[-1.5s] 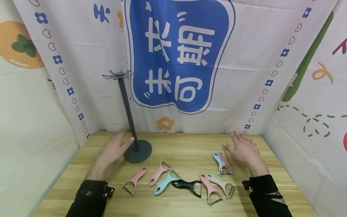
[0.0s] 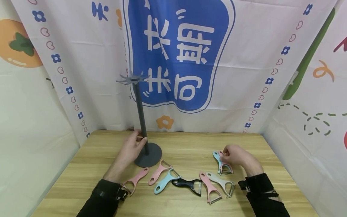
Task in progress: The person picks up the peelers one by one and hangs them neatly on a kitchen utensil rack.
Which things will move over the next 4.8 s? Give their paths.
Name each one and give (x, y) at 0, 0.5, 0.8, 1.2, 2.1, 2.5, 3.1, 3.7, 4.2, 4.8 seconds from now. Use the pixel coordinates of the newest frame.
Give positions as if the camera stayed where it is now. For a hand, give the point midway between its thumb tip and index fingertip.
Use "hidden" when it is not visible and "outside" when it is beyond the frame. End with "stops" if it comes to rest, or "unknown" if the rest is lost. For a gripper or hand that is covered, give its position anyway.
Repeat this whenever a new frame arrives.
pink peeler: (224, 160) (224, 159) (224, 153) (223, 141) (223, 131) (219, 129) (211, 124) (199, 116) (190, 108) (179, 103)
right hand: (217, 156) (217, 156) (217, 151) (217, 140) (218, 130) (214, 129) (206, 123) (194, 114) (184, 106) (175, 100)

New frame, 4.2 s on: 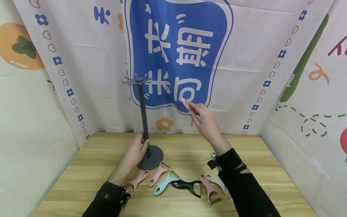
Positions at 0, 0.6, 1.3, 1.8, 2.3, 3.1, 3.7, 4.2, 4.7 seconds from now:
pink peeler: (189, 109) (179, 104) (171, 96) (164, 90) (160, 85) (153, 84) (151, 88) (147, 89) (147, 90)
right hand: (184, 108) (175, 102) (166, 93) (159, 89) (155, 84) (149, 83) (147, 88) (146, 90) (146, 91)

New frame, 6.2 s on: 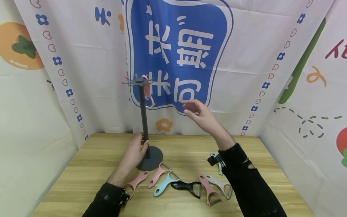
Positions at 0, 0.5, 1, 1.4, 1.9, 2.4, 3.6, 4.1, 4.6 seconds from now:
right hand: (180, 107) (187, 115) (193, 122) (196, 127) (199, 132) (202, 137) (211, 152) (213, 159) (213, 161)

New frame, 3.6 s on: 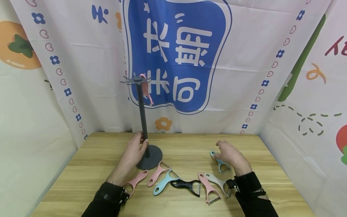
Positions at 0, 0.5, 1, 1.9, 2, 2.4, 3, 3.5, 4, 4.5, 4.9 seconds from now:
light blue peeler: (220, 162) (219, 160) (220, 159) (220, 149) (221, 148) (219, 144) (212, 136) (204, 132) (198, 123) (194, 114) (190, 107)
left hand: (142, 138) (142, 138) (142, 138) (143, 138) (143, 137) (142, 127) (140, 122) stops
right hand: (210, 151) (212, 158) (213, 160) (214, 148) (214, 147) (212, 143) (207, 134) (200, 130) (193, 121) (187, 112) (184, 106)

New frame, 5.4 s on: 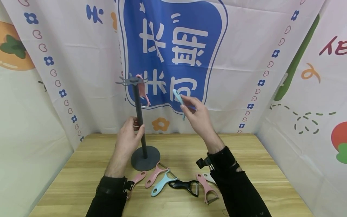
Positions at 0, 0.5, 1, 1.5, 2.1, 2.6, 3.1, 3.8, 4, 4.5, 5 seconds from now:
light blue peeler: (181, 102) (174, 97) (168, 92) (160, 86) (154, 85) (152, 89) (150, 90) stops
right hand: (177, 101) (169, 97) (163, 91) (155, 87) (150, 86) (147, 89) (146, 91) (145, 93) (147, 93) (156, 97) (166, 104)

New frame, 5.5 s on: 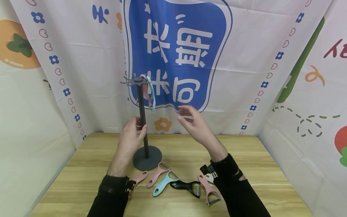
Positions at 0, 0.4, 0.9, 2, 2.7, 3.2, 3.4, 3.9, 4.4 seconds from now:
off-white peeler: (210, 179) (210, 179) (210, 179) (210, 179) (210, 179) (210, 179) (210, 179) (218, 184) (215, 178)
right hand: (174, 113) (177, 120) (182, 129) (191, 151) (198, 164) (203, 172) (206, 174) (211, 179) (210, 175)

